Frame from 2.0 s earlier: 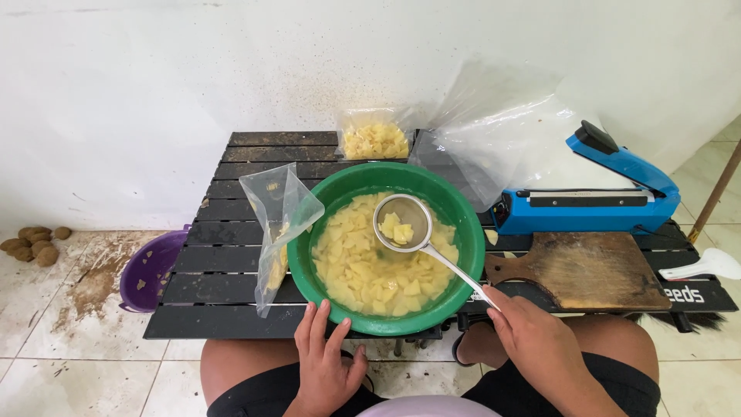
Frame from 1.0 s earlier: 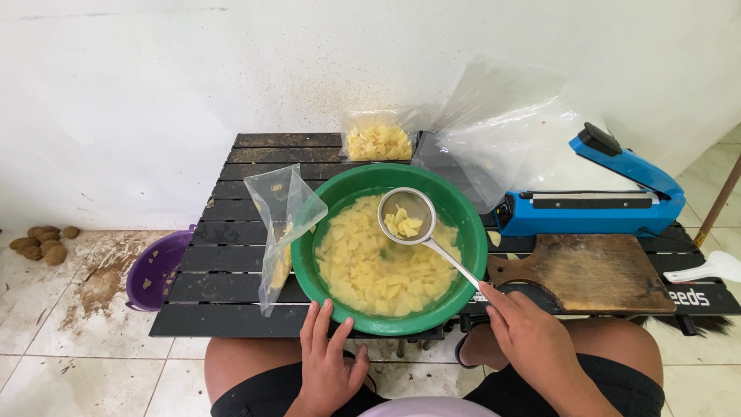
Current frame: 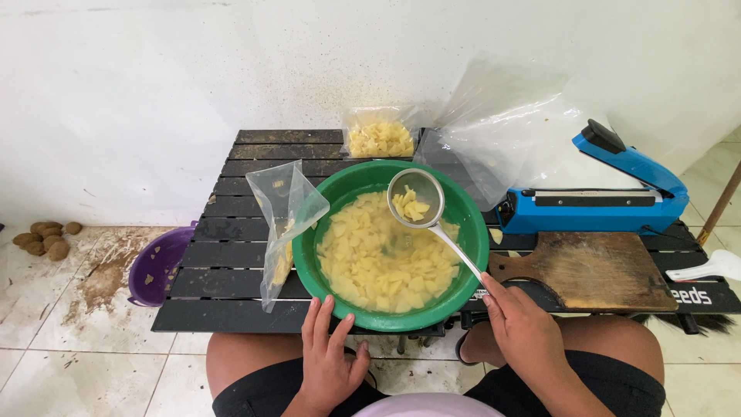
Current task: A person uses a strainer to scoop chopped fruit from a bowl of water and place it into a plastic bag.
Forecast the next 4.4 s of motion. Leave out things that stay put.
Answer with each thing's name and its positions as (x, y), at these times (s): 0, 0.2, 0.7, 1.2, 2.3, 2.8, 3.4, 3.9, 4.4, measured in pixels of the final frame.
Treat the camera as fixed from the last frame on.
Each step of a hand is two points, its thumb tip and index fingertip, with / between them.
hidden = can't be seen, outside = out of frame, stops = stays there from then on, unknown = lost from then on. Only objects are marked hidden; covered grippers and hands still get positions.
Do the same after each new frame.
long-handled metal strainer: (426, 213) (422, 217) (411, 227) (426, 214) (430, 222) (436, 197) (423, 223) (415, 226) (430, 220)
right hand: (486, 303)/(485, 277) (488, 302)/(483, 277) (490, 302)/(485, 277) (492, 302)/(488, 275) (505, 304)/(502, 280) (523, 284)/(518, 257) (518, 296)/(513, 271) (507, 304)/(502, 282) (518, 298)/(512, 274)

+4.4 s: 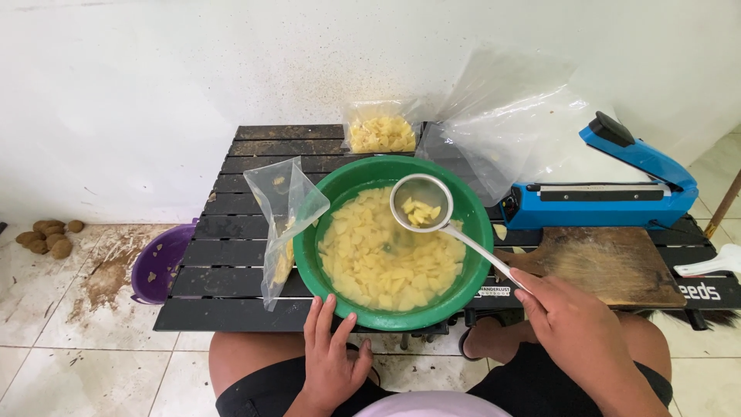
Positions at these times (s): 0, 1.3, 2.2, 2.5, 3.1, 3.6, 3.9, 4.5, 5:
long-handled metal strainer: (433, 217) (435, 217) (445, 231) (431, 219) (422, 236) (424, 223) (418, 225) (429, 218) (433, 208)
left hand: (366, 342)/(354, 313) (367, 341)/(354, 311) (367, 342)/(355, 312) (368, 342)/(355, 312) (367, 342)/(356, 312) (367, 341)/(356, 312) (385, 340)/(375, 308) (369, 339)/(358, 316) (367, 336)/(358, 316)
right hand: (523, 296)/(517, 271) (522, 298)/(522, 279) (538, 311)/(534, 292) (524, 299)/(522, 278) (504, 303)/(498, 284) (506, 293)/(500, 274) (505, 304)/(501, 283) (517, 295)/(516, 276) (517, 287)/(518, 268)

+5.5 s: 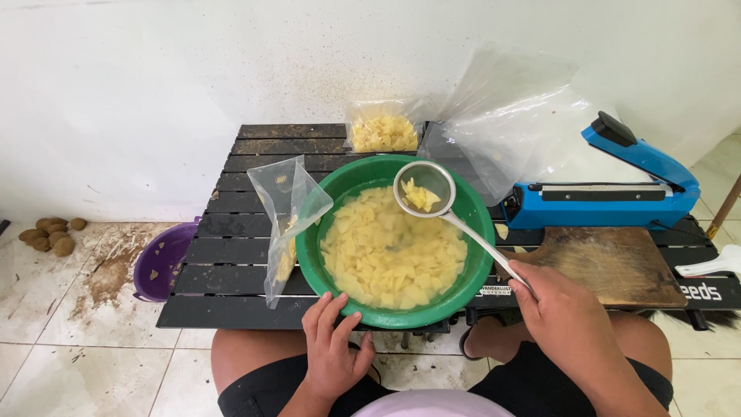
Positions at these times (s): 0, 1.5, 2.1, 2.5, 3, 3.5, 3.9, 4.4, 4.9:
long-handled metal strainer: (437, 203) (428, 206) (428, 213) (426, 222) (428, 210) (434, 204) (428, 216) (424, 212) (430, 189)

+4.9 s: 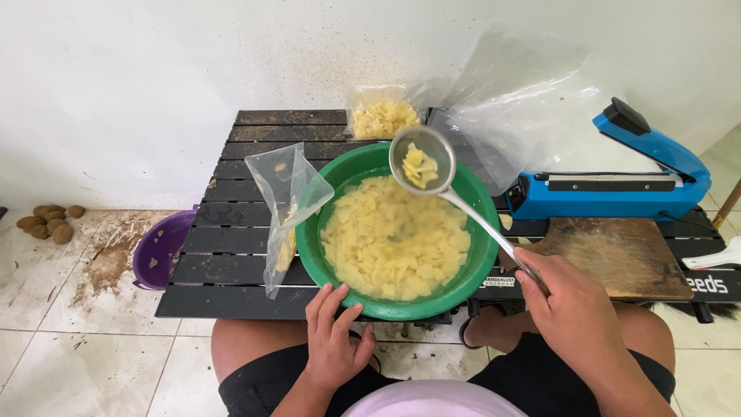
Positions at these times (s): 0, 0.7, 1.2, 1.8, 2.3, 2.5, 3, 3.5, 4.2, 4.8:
long-handled metal strainer: (434, 177) (434, 180) (436, 188) (431, 202) (430, 199) (426, 210) (439, 185) (393, 164) (309, 182) (304, 197)
left hand: (368, 325)/(359, 305) (368, 326)/(360, 305) (368, 325)/(359, 306) (368, 325)/(359, 305) (368, 325)/(359, 305) (368, 325)/(360, 305) (369, 324)/(359, 304) (232, 210)/(244, 192) (252, 190)/(256, 183) (252, 195)/(257, 193)
right hand: (522, 279)/(519, 254) (525, 277)/(520, 254) (526, 278)/(521, 255) (524, 281)/(518, 259) (517, 285)/(510, 264) (517, 285)/(508, 262) (526, 279)/(523, 252) (521, 255)/(517, 224) (448, 251)/(426, 222) (438, 261)/(400, 233)

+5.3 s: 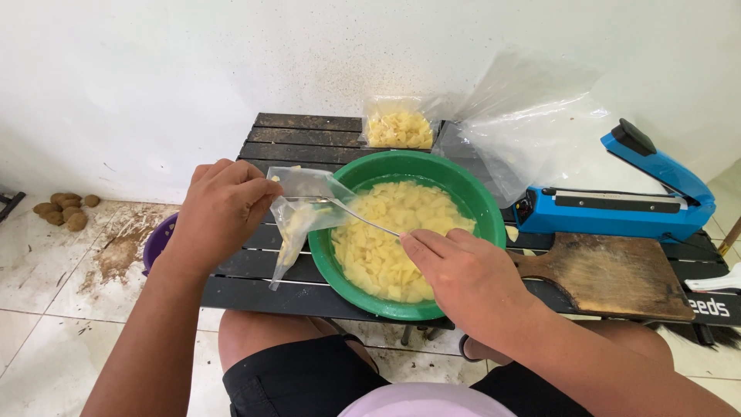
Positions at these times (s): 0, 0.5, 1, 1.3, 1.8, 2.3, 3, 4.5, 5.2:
long-handled metal strainer: (324, 202) (327, 202) (330, 199) (343, 179) (446, 193) (443, 226) (432, 225) (427, 235) (425, 237)
left hand: (269, 192)/(278, 192) (269, 191)/(278, 190) (271, 182)/(280, 182) (272, 193)/(275, 187) (278, 208)/(277, 179) (363, 311)/(359, 290) (367, 319)/(356, 294) stops
right hand: (437, 256)/(404, 246) (437, 255)/(405, 248) (450, 256)/(413, 240) (481, 257)/(459, 225) (560, 278)/(548, 252) (534, 288)/(528, 267) (516, 300)/(514, 275) (511, 302)/(506, 284) (510, 305)/(506, 286)

